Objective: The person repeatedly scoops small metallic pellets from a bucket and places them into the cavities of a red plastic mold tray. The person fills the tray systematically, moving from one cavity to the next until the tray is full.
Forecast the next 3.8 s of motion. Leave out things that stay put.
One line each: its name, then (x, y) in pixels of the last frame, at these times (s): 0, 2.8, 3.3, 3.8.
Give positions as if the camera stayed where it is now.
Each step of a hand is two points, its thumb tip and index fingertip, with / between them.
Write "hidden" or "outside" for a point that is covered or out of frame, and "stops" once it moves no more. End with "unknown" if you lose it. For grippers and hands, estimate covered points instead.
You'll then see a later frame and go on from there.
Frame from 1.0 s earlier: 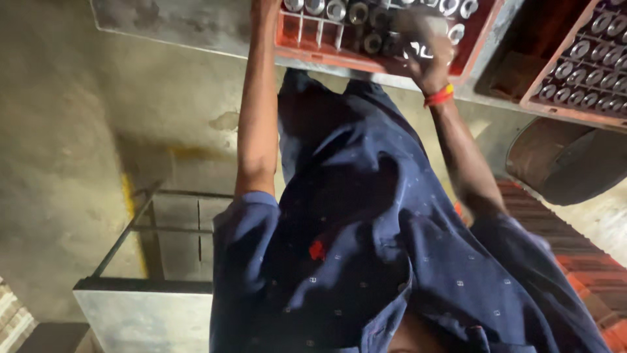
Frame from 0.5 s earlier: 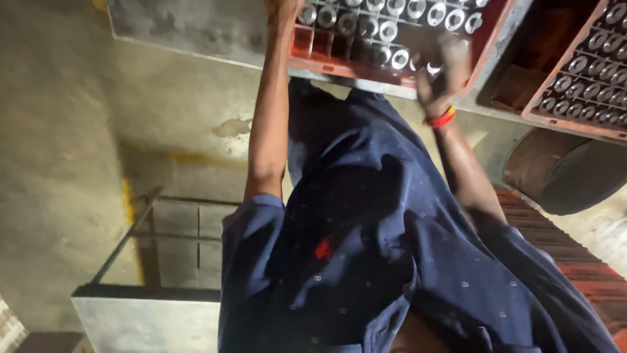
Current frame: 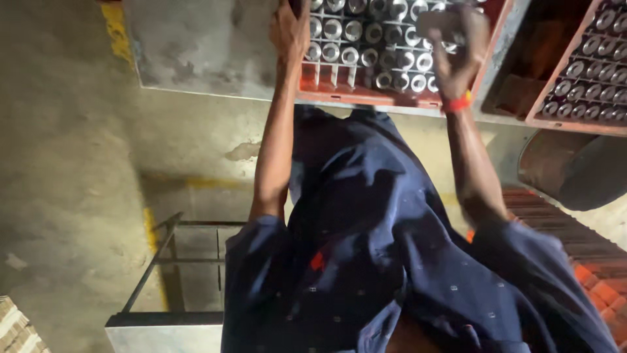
dark rectangular block: (437, 24) hidden outside (396, 3)
left hand: outside (293, 46)/(278, 33) (292, 36)/(276, 23) (291, 27)/(272, 13)

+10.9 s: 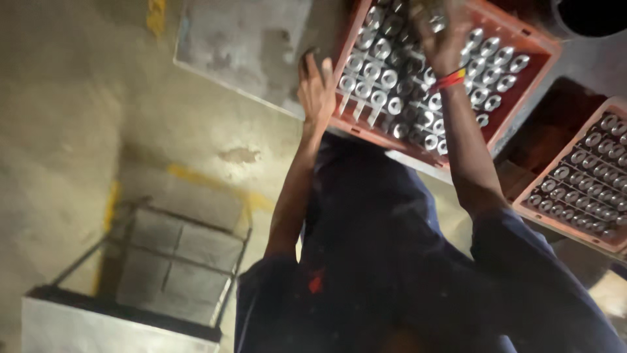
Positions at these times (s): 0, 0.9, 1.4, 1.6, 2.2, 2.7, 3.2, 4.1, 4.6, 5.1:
shiny steel cylinder: (347, 83) (347, 83) (347, 83) (347, 83) (347, 83) (333, 82) (329, 98) (332, 85) stops
shiny steel cylinder: (362, 90) (362, 90) (362, 90) (362, 90) (362, 90) (350, 90) (373, 101) (348, 92) stops
shiny steel cylinder: (354, 64) (354, 64) (354, 64) (354, 64) (354, 64) (354, 64) (354, 64) (354, 64) (340, 62) (337, 73)
shiny steel cylinder: (371, 71) (371, 71) (371, 71) (371, 71) (371, 71) (371, 71) (371, 71) (371, 71) (360, 70) (398, 83)
left hand: (327, 58)/(315, 46) (304, 59)/(290, 44) (326, 78)/(327, 67) (322, 65)/(323, 59) (325, 79)/(322, 61) (342, 77)/(335, 51) (335, 98)/(324, 74) (338, 77)/(338, 51) (349, 56)/(342, 30) (336, 52)/(336, 42)
right hand: outside outside (350, 95)/(361, 74) (347, 97)/(355, 76) (356, 100)/(361, 88) (343, 97)/(344, 86) (353, 104)/(363, 92) (362, 86)/(365, 72) (348, 60)/(352, 52) (399, 69)/(404, 55)

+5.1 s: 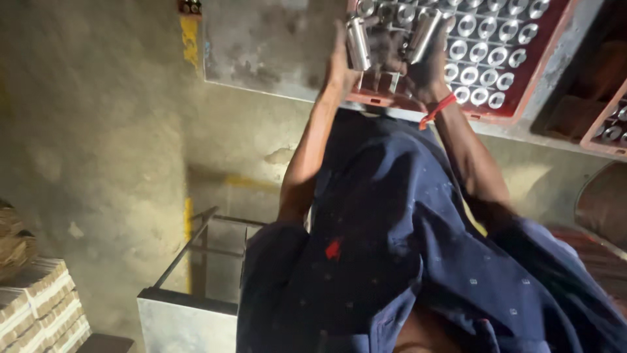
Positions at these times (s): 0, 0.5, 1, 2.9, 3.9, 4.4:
shiny steel cylinder: (358, 44) (358, 37) hidden (354, 27) stops
shiny steel cylinder: (423, 36) (381, 37) hidden (376, 35) stops
shiny steel cylinder: (365, 8) (365, 8) outside hidden hidden outside
left hand: (354, 26)/(353, 16) (362, 44)/(370, 18) outside outside outside outside
right hand: (422, 22)/(425, 7) (391, 49)/(388, 25) outside outside unknown

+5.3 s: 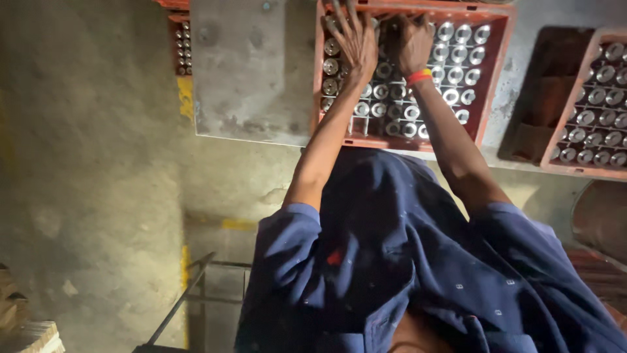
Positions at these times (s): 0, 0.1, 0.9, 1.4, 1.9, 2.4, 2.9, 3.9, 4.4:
shiny steel cylinder: hidden hidden hidden (368, 45) (362, 58) (371, 44) stops
shiny steel cylinder: hidden hidden hidden (389, 49) (403, 57) (389, 46) stops
shiny steel cylinder: hidden hidden hidden hidden hidden (367, 70) (361, 81) (364, 63) (364, 63)
shiny steel cylinder: (384, 70) (384, 70) (384, 70) (384, 70) (385, 71) (386, 72) (437, 80) (381, 65) (381, 65)
shiny steel cylinder: (365, 90) (365, 90) (365, 90) (365, 90) (365, 90) hidden hidden (363, 84) (350, 93)
shiny steel cylinder: (381, 91) (381, 91) (381, 91) (381, 91) (381, 91) (381, 91) (381, 91) (385, 84) (398, 92)
left hand: (381, 10)/outside (382, 6)/outside (368, 44)/(374, 10) (377, 40)/(371, 21) (375, 52)/(369, 23) (372, 68)/(359, 54) (365, 70)/(358, 57) (369, 86)/(357, 74) (354, 92)/(341, 77)
right hand: (373, 4)/(375, 0) (371, 2)/outside (386, 44)/(392, 4) (372, 37)/(389, 15) (388, 51)/(403, 36) (385, 64)/(413, 34) (452, 54)/(446, 41) (375, 93)/(376, 82) (373, 92)/(379, 82)

